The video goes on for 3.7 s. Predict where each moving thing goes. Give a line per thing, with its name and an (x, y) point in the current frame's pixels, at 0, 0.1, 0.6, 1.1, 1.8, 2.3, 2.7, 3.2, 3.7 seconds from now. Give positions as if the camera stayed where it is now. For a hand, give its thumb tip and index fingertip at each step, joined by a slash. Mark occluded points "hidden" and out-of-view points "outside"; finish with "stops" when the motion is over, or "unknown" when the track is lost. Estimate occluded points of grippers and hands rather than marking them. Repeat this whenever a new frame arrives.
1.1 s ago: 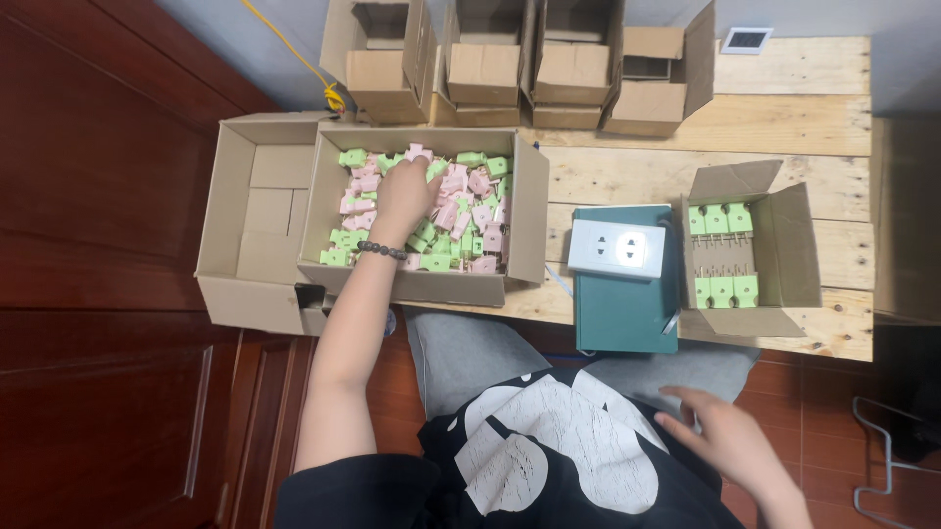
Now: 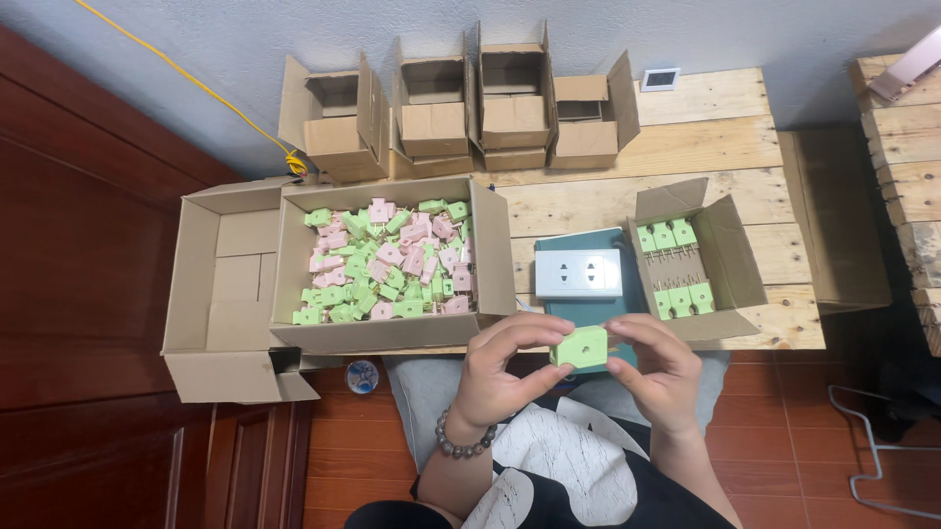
light green plug adapter: (582, 348) (589, 345) (611, 320) (617, 320) (600, 338) (596, 332) (609, 327) (610, 320) (615, 333)
left hand: (573, 365)/(563, 338) (575, 360)/(571, 333) (595, 337)/(591, 312) (597, 326)/(605, 301) (583, 336)/(583, 310) (595, 348)/(596, 305) (627, 349)/(617, 306) (608, 338)/(603, 299) (619, 356)/(597, 324)
right hand: (605, 357)/(612, 324) (611, 355)/(622, 327) (623, 339)/(653, 294) (624, 345)/(650, 317) (606, 368)/(644, 323) (608, 354)/(638, 314) (626, 338)/(619, 295) (636, 339)/(633, 288) (635, 336)/(631, 320)

